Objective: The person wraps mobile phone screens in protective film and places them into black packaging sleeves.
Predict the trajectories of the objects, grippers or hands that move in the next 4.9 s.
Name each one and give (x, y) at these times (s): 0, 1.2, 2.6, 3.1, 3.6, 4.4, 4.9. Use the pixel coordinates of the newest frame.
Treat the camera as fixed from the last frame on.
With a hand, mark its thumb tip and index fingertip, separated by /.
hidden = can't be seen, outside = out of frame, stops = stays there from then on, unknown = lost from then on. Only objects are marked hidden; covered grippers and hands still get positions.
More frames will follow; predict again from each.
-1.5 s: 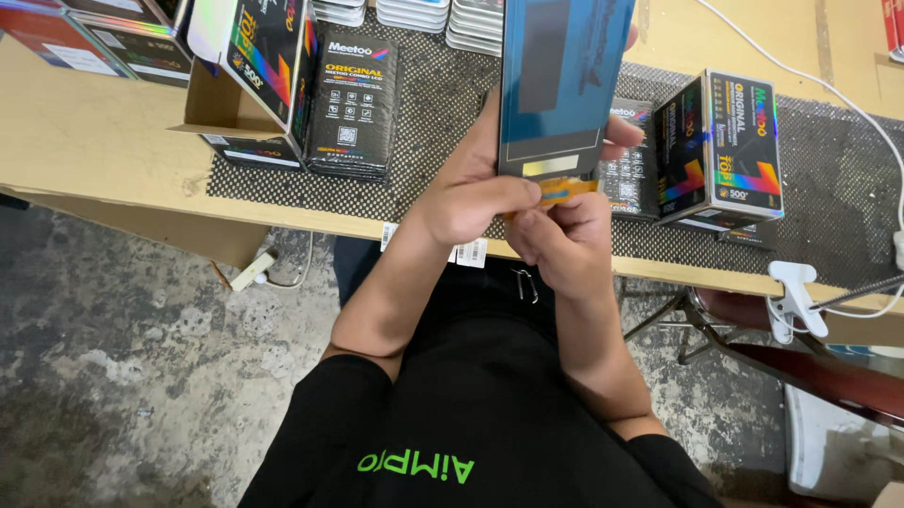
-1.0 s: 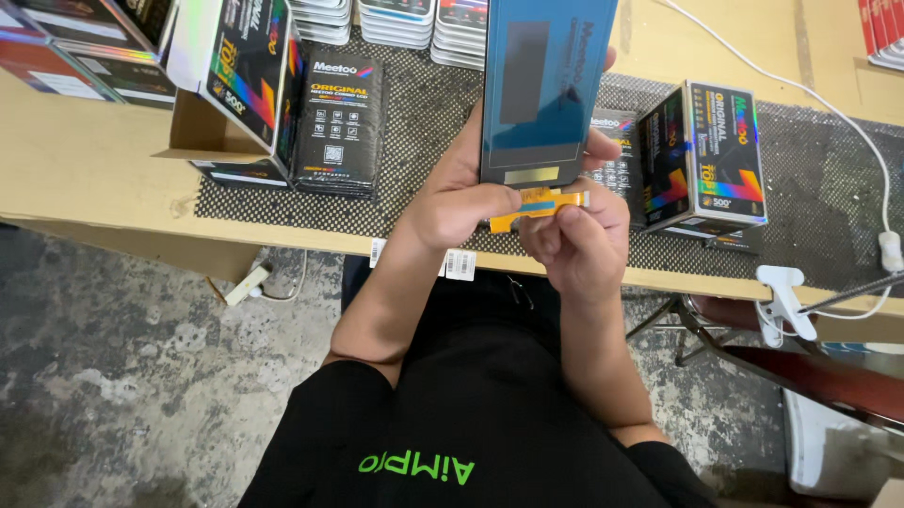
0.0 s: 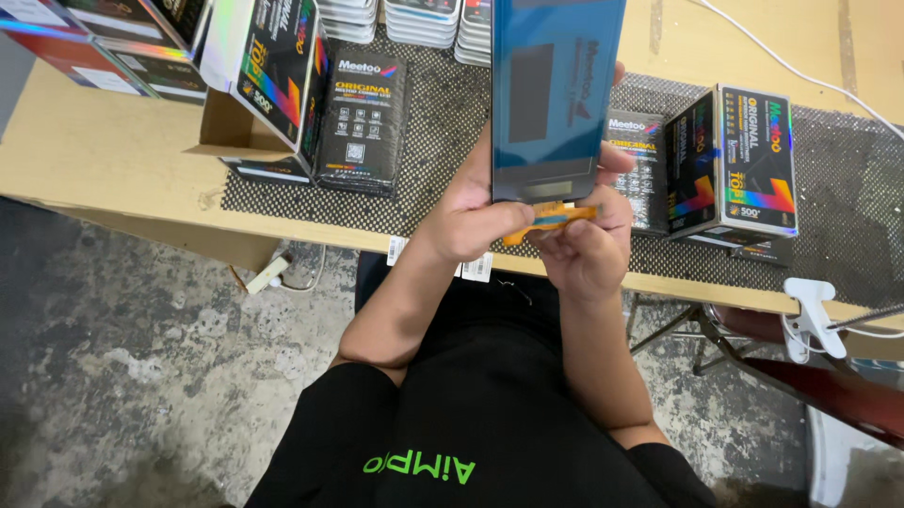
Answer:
phone screen with blue back: (554, 85) (543, 105) (515, 89) (548, 123) (627, 202) (623, 202) (555, 122)
left hand: (520, 216)/(530, 124) (537, 226)/(533, 149) (540, 192)/(528, 121) (541, 210)/(560, 156) (565, 281)/(610, 209) (561, 274)/(608, 193) (531, 201)/(544, 128)
right hand: (565, 235)/(566, 228) (565, 226)/(578, 247) (562, 206)/(609, 168) (582, 245)/(594, 215) (697, 186)/(682, 174) (730, 149)/(691, 105) (649, 165)/(613, 105)

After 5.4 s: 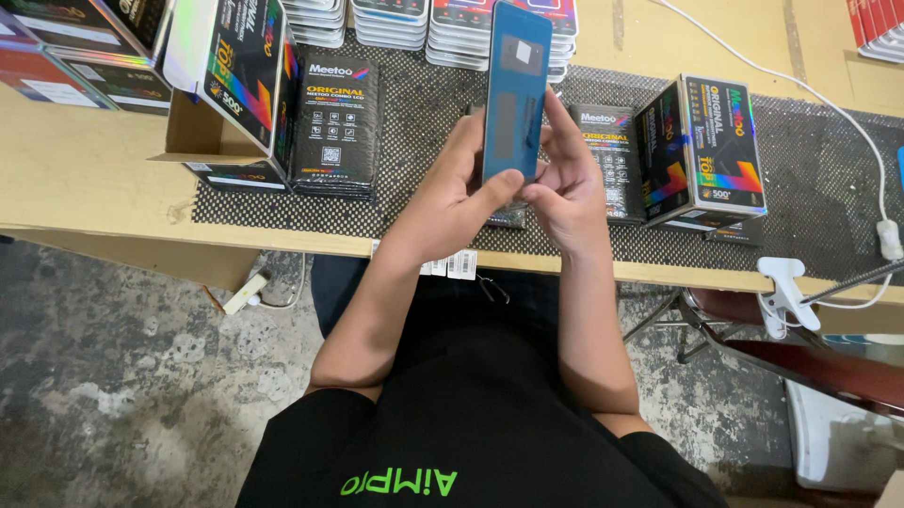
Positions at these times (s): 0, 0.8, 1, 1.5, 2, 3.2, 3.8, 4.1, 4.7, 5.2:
phone screen with blue back: (516, 96) (530, 114) (549, 114) (538, 108) (476, 199) (517, 113) (461, 96) (516, 114) (510, 117) (479, 95)
clear printed protective film: hidden hidden hidden hidden hidden hidden (461, 96) (516, 114) (501, 133) (466, 185)
left hand: (522, 178)/(528, 121) (536, 230)/(523, 108) (528, 214)/(571, 165) (541, 246)/(556, 231) (479, 174)/(488, 164) (471, 211)/(507, 203) (409, 158)/(408, 143) (458, 176)/(464, 161) (508, 195)/(507, 178) (479, 176)/(470, 171)
right hand: (518, 191)/(550, 104) (532, 201)/(547, 110) (553, 198)/(551, 109) (520, 214)/(543, 116) (502, 268)/(471, 174) (520, 198)/(542, 116) (555, 150)/(557, 123) (609, 119)/(607, 112) (535, 138)/(538, 145) (490, 264)/(495, 255)

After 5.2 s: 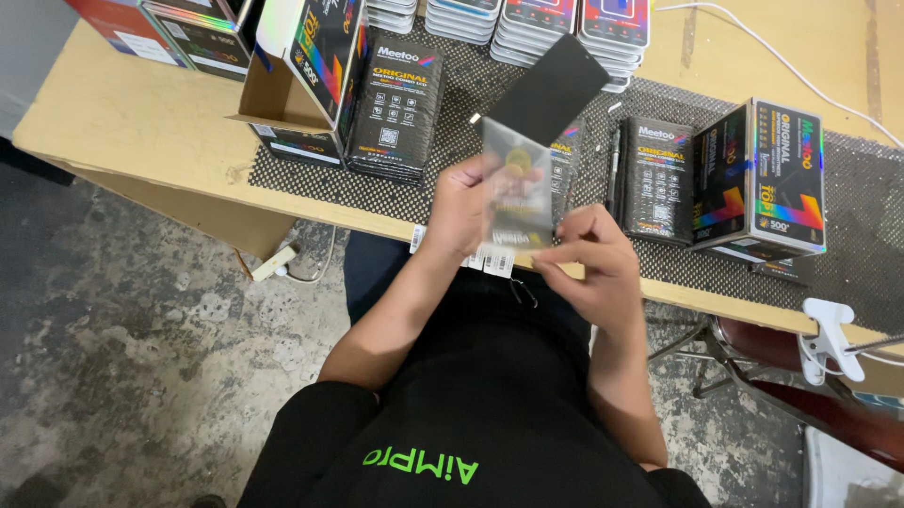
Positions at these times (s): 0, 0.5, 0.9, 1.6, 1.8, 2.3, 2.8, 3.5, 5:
phone screen with blue back: (544, 99) (557, 102) (596, 170) (597, 196) (600, 195) (595, 199) (579, 189) (587, 195) (588, 238)
clear printed protective film: (517, 186) (578, 218) (591, 254) (562, 271) (561, 268) (555, 270) (541, 260) (589, 249) (585, 240)
left hand: (531, 180)/(523, 173) (499, 197)/(494, 182) (511, 222)/(521, 211) (497, 222)/(496, 158) (496, 218)/(495, 155) (492, 220)/(489, 155) (481, 213)/(477, 149) (502, 227)/(506, 162) (501, 237)/(529, 190)
right hand: (531, 267)/(538, 260) (674, 234)/(673, 233) (680, 262)/(678, 256) (659, 305)/(661, 298) (659, 309)/(661, 301) (652, 309)/(657, 302) (642, 295)/(645, 289) (663, 273)/(664, 267) (668, 298)/(668, 294)

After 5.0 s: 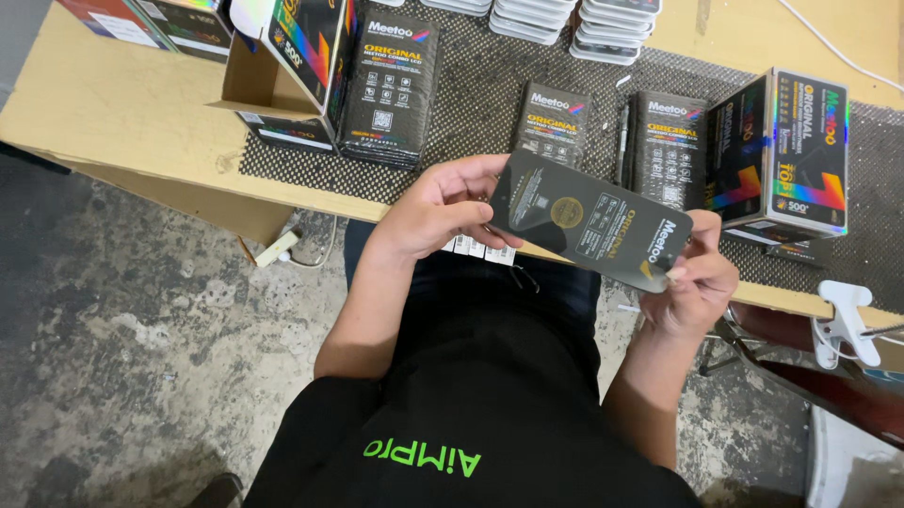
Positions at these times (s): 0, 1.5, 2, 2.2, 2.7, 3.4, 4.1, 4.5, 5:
phone screen with blue back: (590, 219) (627, 159) (619, 164) (608, 174) (608, 202) (607, 87) (624, 114) stops
clear printed protective film: (588, 222) (640, 124) (630, 127) (622, 140) (615, 202) (607, 87) (624, 114) stops
left hand: (498, 220)/(527, 169) (537, 130)/(536, 138) (525, 117)/(521, 130) (529, 142)/(531, 144) (529, 164)/(526, 174) (548, 150)/(539, 124) (551, 198)/(541, 170) stops
right hand: (674, 281)/(674, 277) (779, 137)/(785, 138) (770, 144)/(777, 145) (766, 137)/(769, 143) (729, 253)/(731, 261) (602, 247)/(610, 190) (737, 132)/(745, 78) (699, 140)/(655, 140) (602, 162)/(622, 150)

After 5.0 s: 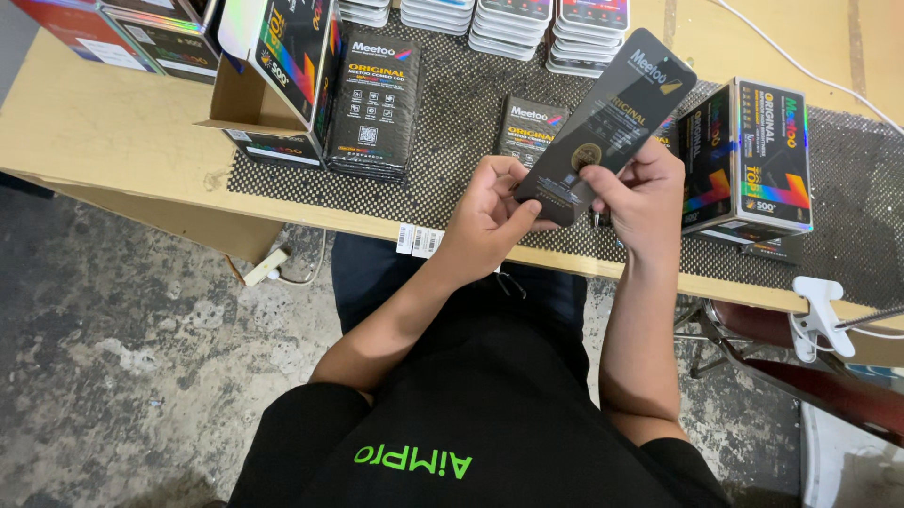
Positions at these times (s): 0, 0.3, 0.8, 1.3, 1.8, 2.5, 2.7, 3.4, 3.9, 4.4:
phone screen with blue back: (605, 130) (604, 133) (617, 132) (603, 125) (601, 122) (593, 117) (575, 108) (537, 114) (468, 101) (462, 101)
clear printed protective film: (605, 130) (604, 133) (617, 132) (603, 125) (601, 122) (593, 117) (575, 108) (537, 114) hidden hidden
left hand: (536, 212)/(525, 185) (533, 215)/(524, 189) (536, 214)/(527, 190) (538, 210)/(525, 187) (536, 210)/(523, 190) (538, 209)/(520, 192) (532, 201)/(514, 185) (520, 196)/(500, 137) (457, 167)/(478, 135) (479, 214)/(479, 129)
right hand: (584, 173)/(602, 161) (573, 196)/(601, 162) (576, 234)/(598, 169) (593, 145)/(605, 125) (652, 125)/(608, 106) (658, 114)/(622, 79) (667, 131)/(594, 97) (529, 189)/(529, 178) (466, 231)/(474, 198) (486, 229)/(472, 213)

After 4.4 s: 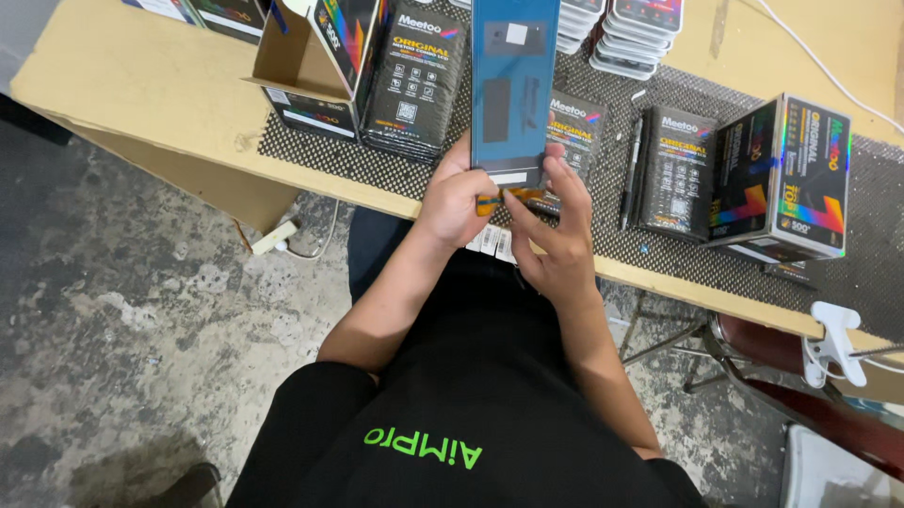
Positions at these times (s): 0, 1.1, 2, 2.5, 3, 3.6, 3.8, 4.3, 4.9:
phone screen with blue back: (511, 87) (459, 88) (521, 120) (519, 148) (520, 153) (521, 173) (521, 168) (518, 168) (514, 137)
white barcode sticker: (510, 247) (510, 247) (564, 219) (532, 181) (537, 183) (532, 196) (532, 194) (523, 196) (508, 156)
left hand: (514, 205)/(527, 117) (495, 154)/(476, 108) (534, 188)/(522, 128) (546, 203)/(525, 141) (554, 213)/(529, 143) (543, 213)/(565, 187) (554, 216)/(570, 178) (547, 220)/(549, 162) (546, 163)/(513, 115)
right hand: (516, 221)/(505, 204) (534, 288)/(517, 268) (564, 245)/(580, 222) (527, 184)/(553, 176) (525, 186)/(554, 176) (527, 201)/(578, 220) (538, 196)/(598, 204) (533, 213)/(635, 195) (580, 238)/(586, 184)

